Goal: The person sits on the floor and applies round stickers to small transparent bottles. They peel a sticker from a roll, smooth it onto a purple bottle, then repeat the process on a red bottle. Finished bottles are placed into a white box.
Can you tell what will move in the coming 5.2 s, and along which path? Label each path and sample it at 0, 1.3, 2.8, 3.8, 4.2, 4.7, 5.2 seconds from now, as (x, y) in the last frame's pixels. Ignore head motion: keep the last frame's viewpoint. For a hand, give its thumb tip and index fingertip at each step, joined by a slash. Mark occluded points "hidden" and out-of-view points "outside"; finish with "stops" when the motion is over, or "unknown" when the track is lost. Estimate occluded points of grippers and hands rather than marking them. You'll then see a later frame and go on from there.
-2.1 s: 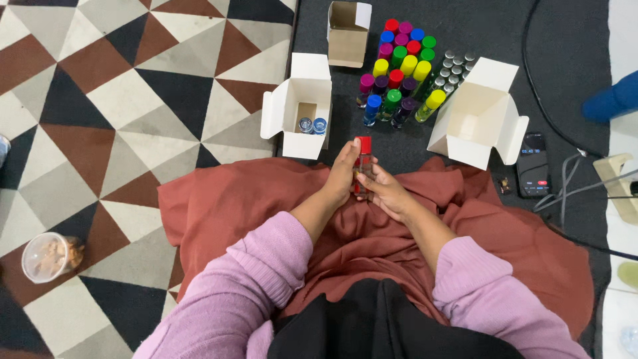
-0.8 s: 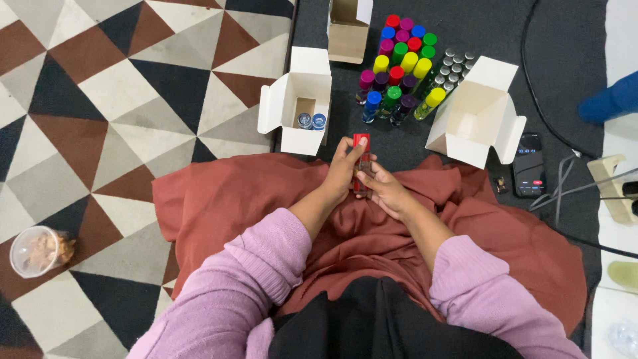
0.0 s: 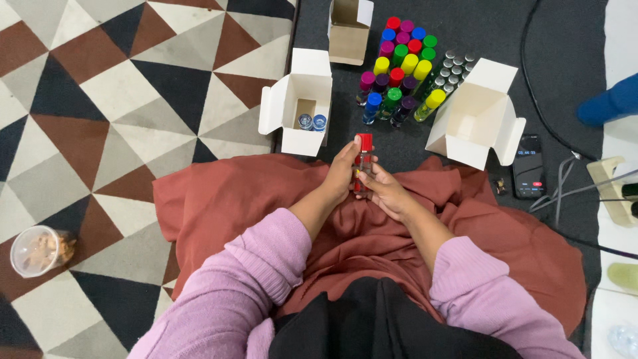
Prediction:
red bottle cap: (365, 142) (362, 141) (364, 140) (339, 125) (344, 132) (347, 156) hidden
left hand: (358, 138)/(371, 146) (360, 141)/(362, 146) (366, 141)/(366, 142) (340, 127)/(343, 123) (350, 140)/(342, 124) (354, 142)/(356, 133) (354, 146)/(361, 151)

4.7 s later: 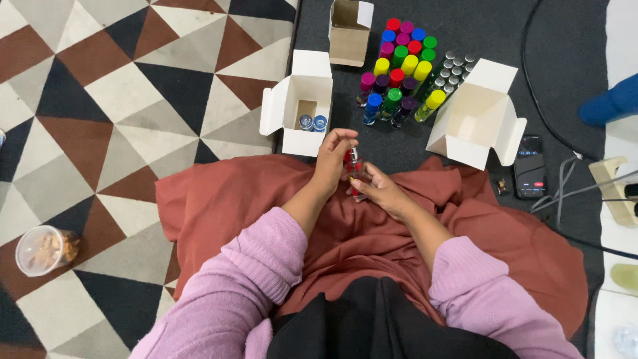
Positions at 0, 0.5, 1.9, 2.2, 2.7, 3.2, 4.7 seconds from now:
left hand: (354, 143)/(355, 133) (354, 146)/(360, 152) (348, 140)/(335, 123) (351, 140)/(355, 131) (371, 148)/(367, 145) stops
right hand: (352, 181)/(349, 169) (352, 181)/(349, 170) (356, 176)/(354, 163) (354, 178)/(353, 164) (357, 175)/(358, 165) (356, 174)/(360, 167) (362, 168)/(368, 166)

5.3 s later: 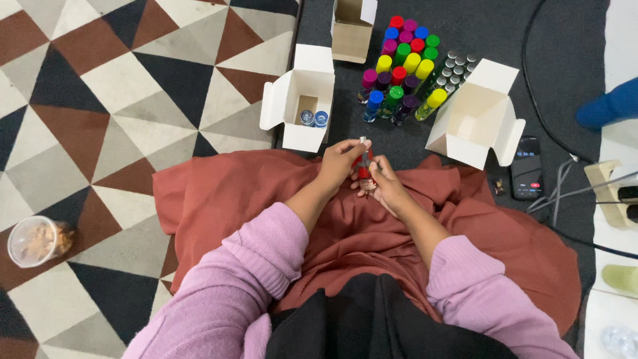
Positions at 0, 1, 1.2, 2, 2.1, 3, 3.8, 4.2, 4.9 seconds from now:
right hand: (371, 163)/(368, 165) (363, 164)/(369, 160) (368, 163)/(368, 160) (359, 175)/(373, 160) (358, 175)/(372, 161) (363, 166)/(368, 160) (361, 172)/(371, 162) (362, 168)/(371, 166) (375, 159)/(366, 162)

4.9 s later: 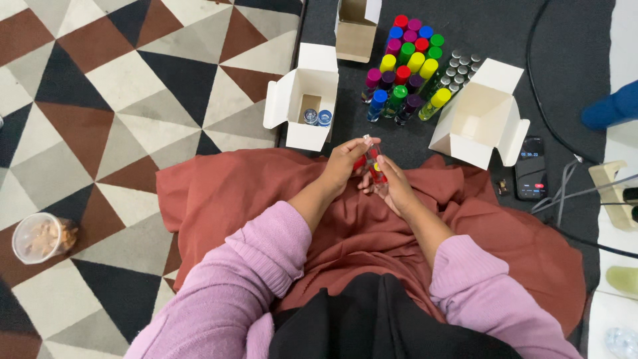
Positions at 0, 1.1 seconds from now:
red bottle cap: (359, 162) (347, 150)
left hand: (370, 143)/(376, 141) (367, 141)/(359, 150)
right hand: (378, 158)/(369, 161) (363, 170)/(364, 164)

